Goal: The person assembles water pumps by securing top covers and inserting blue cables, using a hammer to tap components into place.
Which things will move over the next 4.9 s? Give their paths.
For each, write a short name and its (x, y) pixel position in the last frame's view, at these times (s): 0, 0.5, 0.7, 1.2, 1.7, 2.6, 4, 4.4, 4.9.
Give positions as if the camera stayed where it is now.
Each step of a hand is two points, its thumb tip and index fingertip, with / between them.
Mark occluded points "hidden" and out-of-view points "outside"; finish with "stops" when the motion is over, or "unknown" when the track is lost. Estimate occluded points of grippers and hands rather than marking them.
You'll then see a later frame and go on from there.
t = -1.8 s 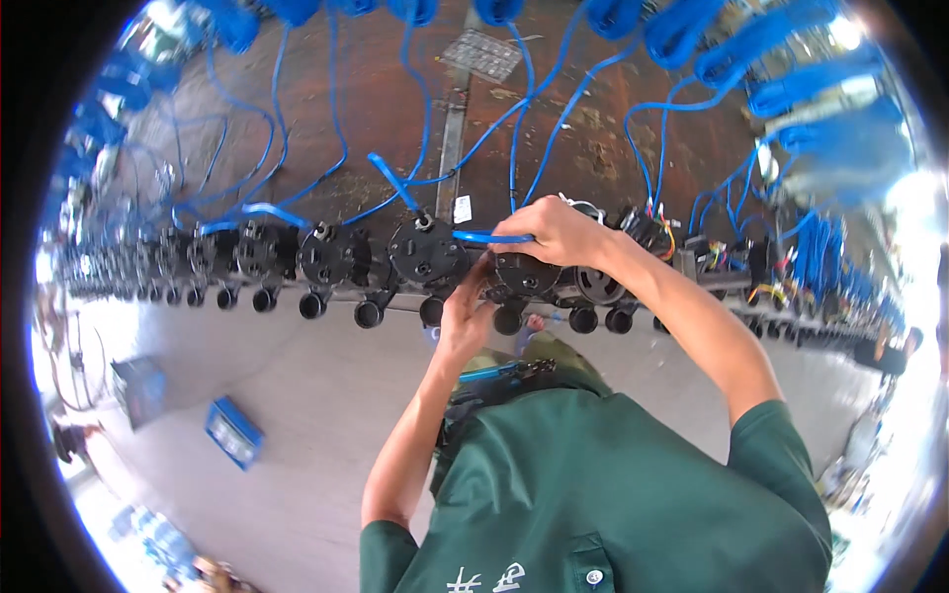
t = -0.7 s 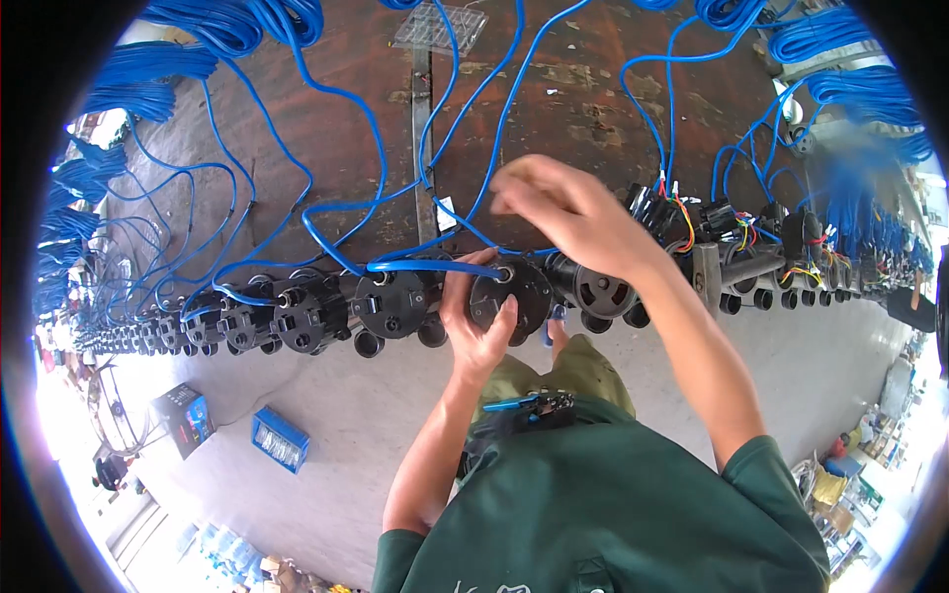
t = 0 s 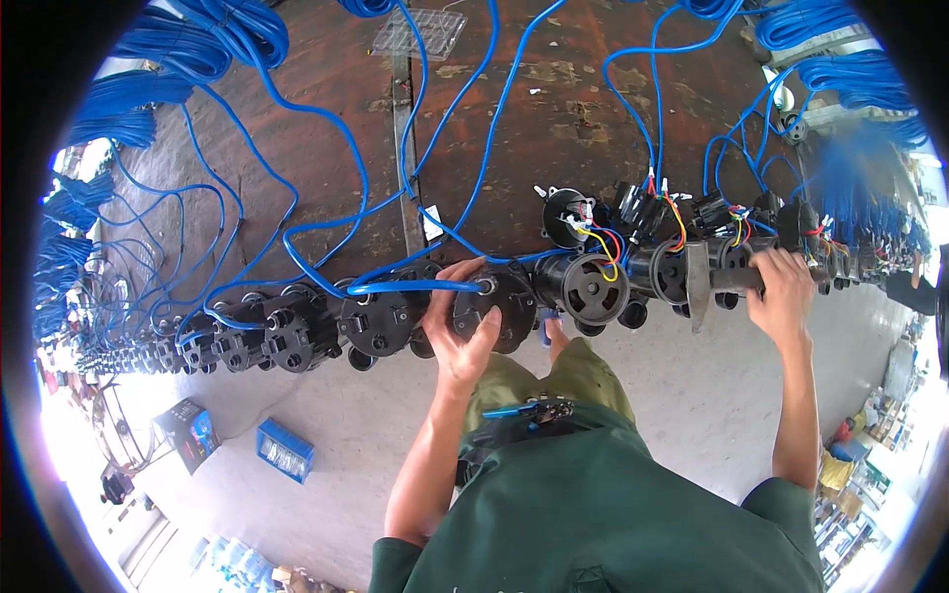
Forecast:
steel hammer with dark handle: (715, 280) (597, 318) (605, 317) (500, 339) (553, 298) (538, 323) (648, 327) (624, 327) (585, 417)
black pump top cover with blue cable: (494, 308) (497, 307) (502, 301) (514, 289) (513, 293) (500, 304) stops
left hand: (495, 314)/(479, 264) (501, 315)/(486, 270) (508, 308)/(490, 268) (541, 329)/(482, 262) (544, 315)/(484, 252) (535, 334)/(480, 270) (514, 335)/(510, 312) (517, 336)/(510, 310) (525, 342)/(512, 311)
right hand: (756, 289)/(757, 267) (611, 373)/(628, 355) (611, 353)/(633, 340) (536, 352)/(553, 327) (596, 335)/(616, 325) (570, 376)/(597, 368) (632, 369)/(639, 394) (612, 369)/(623, 385) (600, 420)/(607, 400)

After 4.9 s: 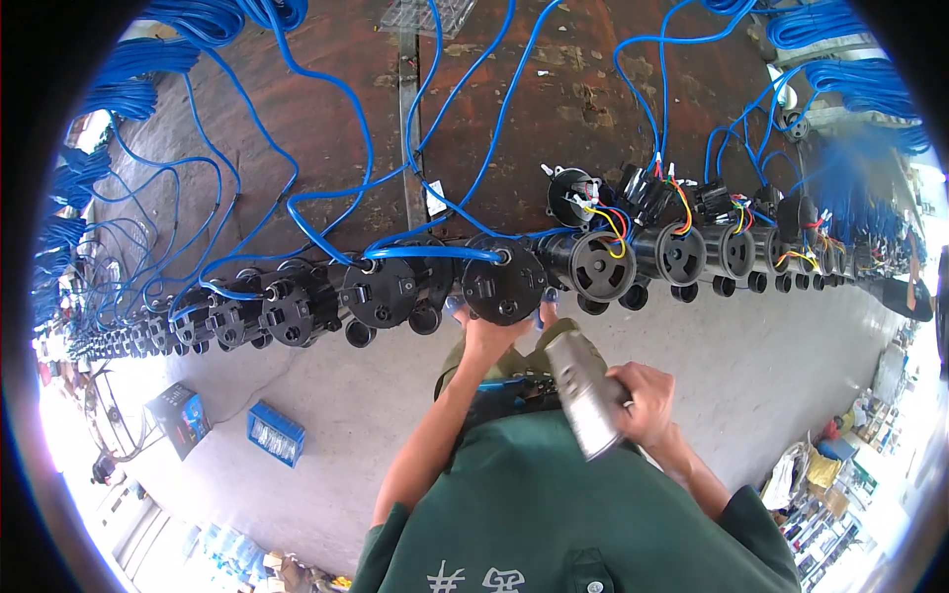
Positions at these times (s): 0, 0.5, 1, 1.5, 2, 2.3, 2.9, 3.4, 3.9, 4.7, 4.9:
steel hammer with dark handle: (589, 394) (561, 401) (610, 377) (618, 352) (584, 296) (513, 303) (550, 292) (522, 307) (614, 357) (567, 387) (577, 386)
black pump top cover with blue cable: (503, 285) (503, 285) (503, 285) (503, 285) (513, 277) (523, 262) (499, 273) (494, 267) (500, 282) stops
left hand: (525, 321)/(512, 290) (529, 316)/(516, 278) (489, 345)/(477, 323) (507, 348)/(441, 287) (542, 299)/(478, 246) (539, 293)/(478, 237) (530, 300)/(473, 247) (531, 299)/(458, 241) (528, 319)/(510, 299) stops
right hand: (603, 398)/(610, 379) (585, 375)/(590, 361) (614, 387)/(619, 378) (618, 376)/(623, 368) (599, 351)/(611, 333) (532, 343)/(556, 325) (567, 350)/(593, 345) (557, 359)/(579, 346) (622, 378)/(634, 368) (597, 395)/(606, 374) (602, 398)/(611, 375)

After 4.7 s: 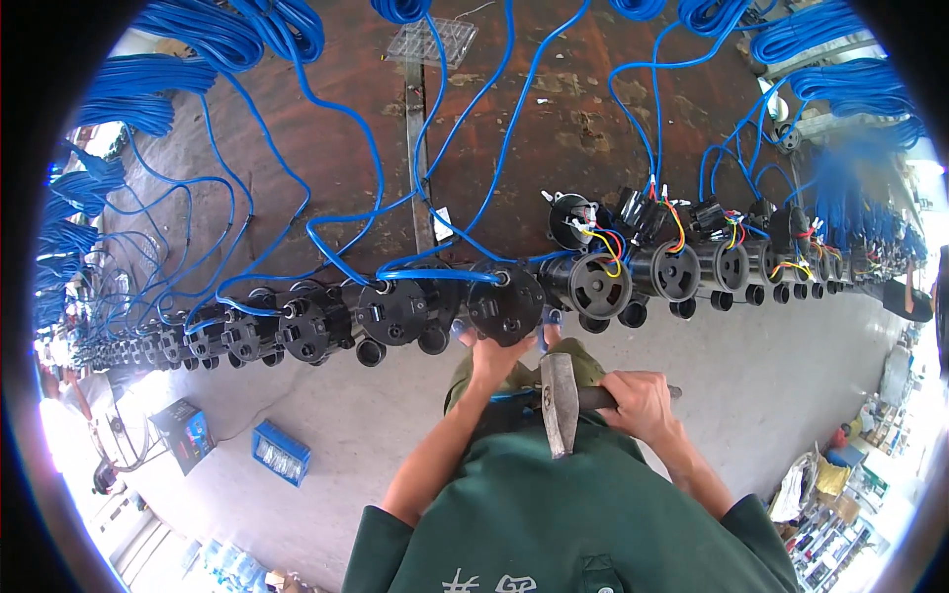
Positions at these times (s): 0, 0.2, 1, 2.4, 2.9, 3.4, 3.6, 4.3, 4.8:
steel hammer with dark handle: (569, 402) (579, 400) (509, 325) (735, 272) (741, 270) (748, 268) stops
black pump top cover with blue cable: (574, 219) (574, 219) (574, 219) (574, 219) (547, 219) (581, 186) (607, 198) (630, 208) (624, 224)
left hand: (526, 340)/(511, 323) (531, 340)/(514, 324) (541, 310)/(478, 260) (575, 342)/(533, 341) (546, 237)/(536, 208) (586, 190)/(566, 170) (571, 177)/(609, 197) (617, 253)/(590, 229) (626, 283)/(587, 243)
right hand: (598, 409)/(606, 388) (604, 411)/(611, 389) (529, 365)/(545, 355) (740, 304)/(753, 305) (730, 294)/(745, 277) (673, 233)/(661, 225) (637, 155)/(594, 173) (624, 165)/(607, 183) (621, 174)/(614, 190)

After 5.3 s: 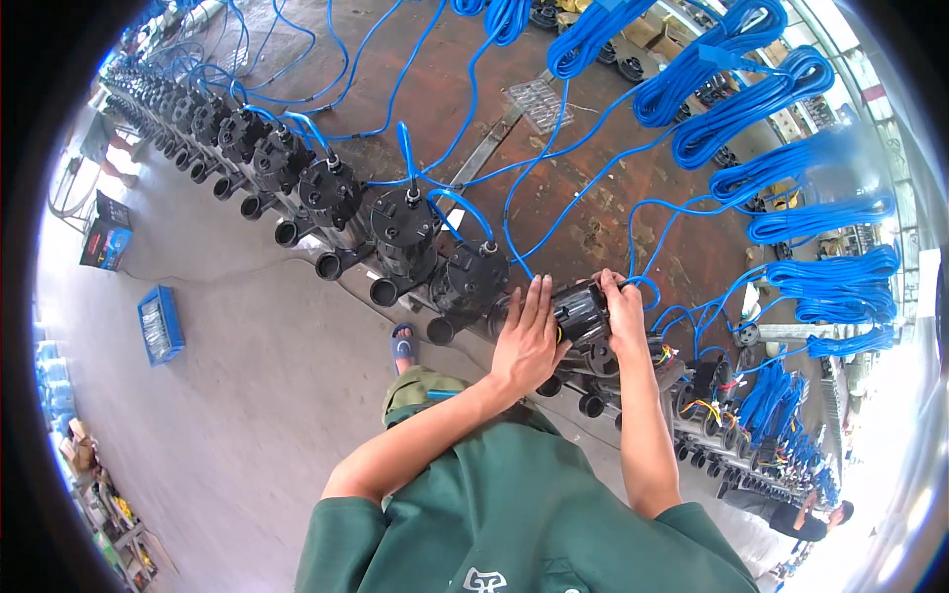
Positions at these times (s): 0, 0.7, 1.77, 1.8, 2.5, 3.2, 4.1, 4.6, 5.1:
steel hammer with dark handle: (669, 378) (669, 378) (669, 378) (669, 378) (669, 378) (669, 378) (669, 378) (699, 408) (666, 367)
black pump top cover with blue cable: (581, 311) (557, 321) (549, 318) (551, 318) (555, 320) stops
left hand: (562, 343)/(547, 306) (536, 363)/(523, 294) (545, 317)/(544, 290) (544, 316)/(546, 289) (545, 315)/(549, 291) (543, 318)/(546, 291) (552, 333)/(549, 300) stops
right hand: (605, 271)/(592, 279) (586, 285)/(580, 288) (596, 181)/(574, 204) (577, 159)/(561, 190) (495, 362)/(508, 373) (480, 371)/(485, 380) (650, 433)/(670, 417) (654, 432)/(650, 432) (630, 381)/(641, 378)

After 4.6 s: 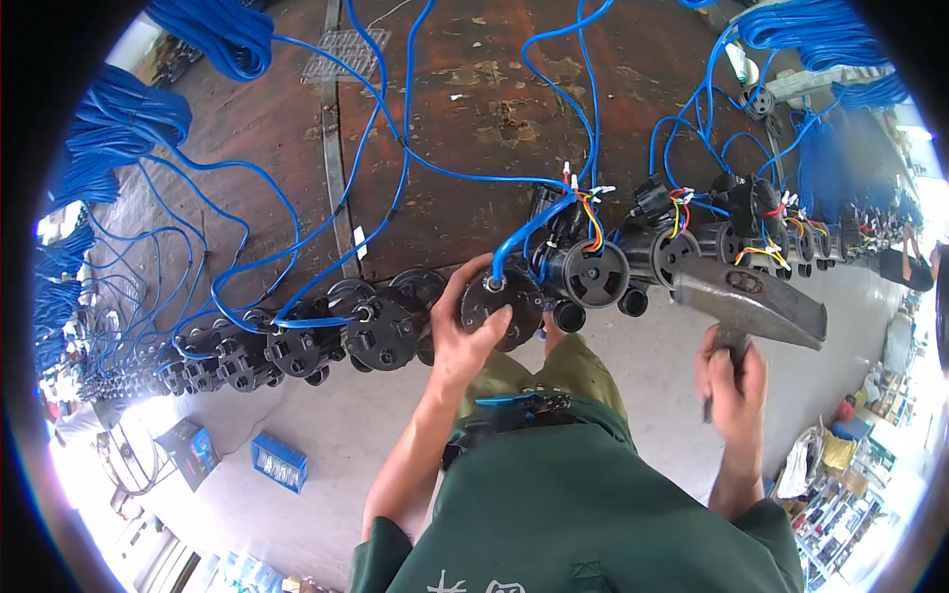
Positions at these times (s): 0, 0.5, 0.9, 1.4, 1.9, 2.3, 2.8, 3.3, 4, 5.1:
steel hammer with dark handle: (744, 310) (659, 314) (578, 366) (665, 283) (528, 306) (604, 301) (520, 304) (587, 285) (620, 316) (610, 317)
left hand: (508, 311)/(492, 260) (518, 306)/(499, 255) (551, 337)/(485, 252) (545, 319)/(492, 253) (550, 323)/(497, 252) (545, 319)/(491, 252) (545, 324)/(497, 255) (540, 322)/(493, 258) (533, 324)/(489, 263) (526, 333)/(517, 319)
right hand: (699, 358)/(696, 352) (622, 349)/(638, 331) (566, 403)/(565, 357) (620, 337)/(633, 318) (535, 342)/(555, 325) (597, 334)/(620, 316) (531, 343)/(552, 325) (594, 327)/(619, 325) (597, 373)/(615, 348) (597, 344)/(606, 372)

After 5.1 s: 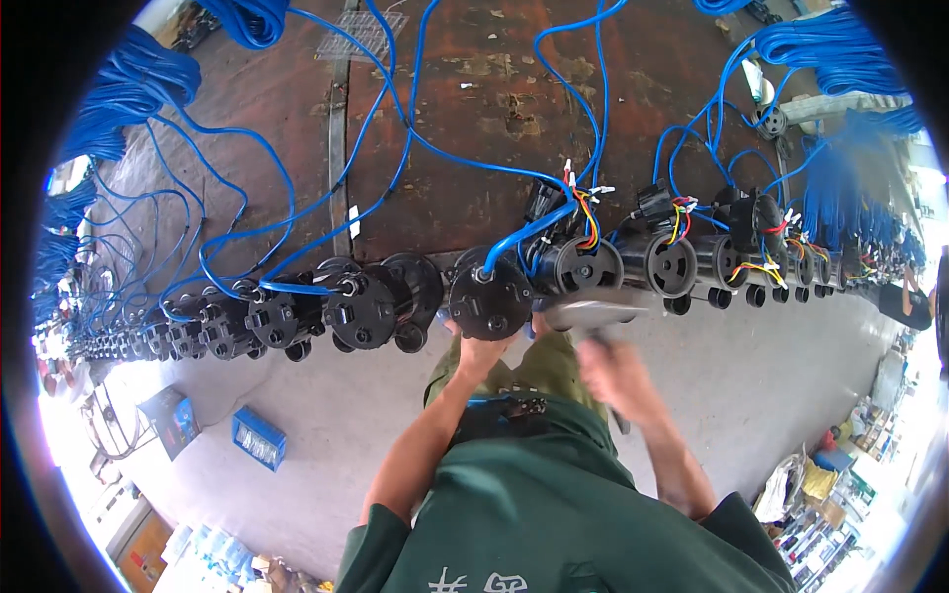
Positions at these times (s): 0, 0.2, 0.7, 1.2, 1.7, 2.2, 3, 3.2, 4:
steel hammer with dark handle: (598, 317) (626, 316) (682, 305) (646, 321) (610, 335) (640, 322) (688, 345) (720, 316) (757, 318)
black pump top cover with blue cable: (550, 206) (550, 206) (550, 206) (550, 206) (550, 206) (550, 206) (550, 206) (550, 206) (476, 205)
left hand: (513, 329)/(506, 314) (511, 325)/(503, 312) (505, 327)/(500, 310) (512, 323)/(505, 311) (514, 331)/(502, 317) (505, 331)/(495, 320) (493, 334)/(482, 330) (542, 353)/(529, 336) (503, 178)/(485, 195)
right hand: (582, 345)/(589, 374) (613, 345)/(626, 374) (649, 336)/(653, 366) (614, 357)/(624, 375) (591, 375)/(600, 389) (619, 352)/(626, 379) (669, 378)/(674, 392) (724, 346)/(740, 345) (763, 335)/(781, 316)

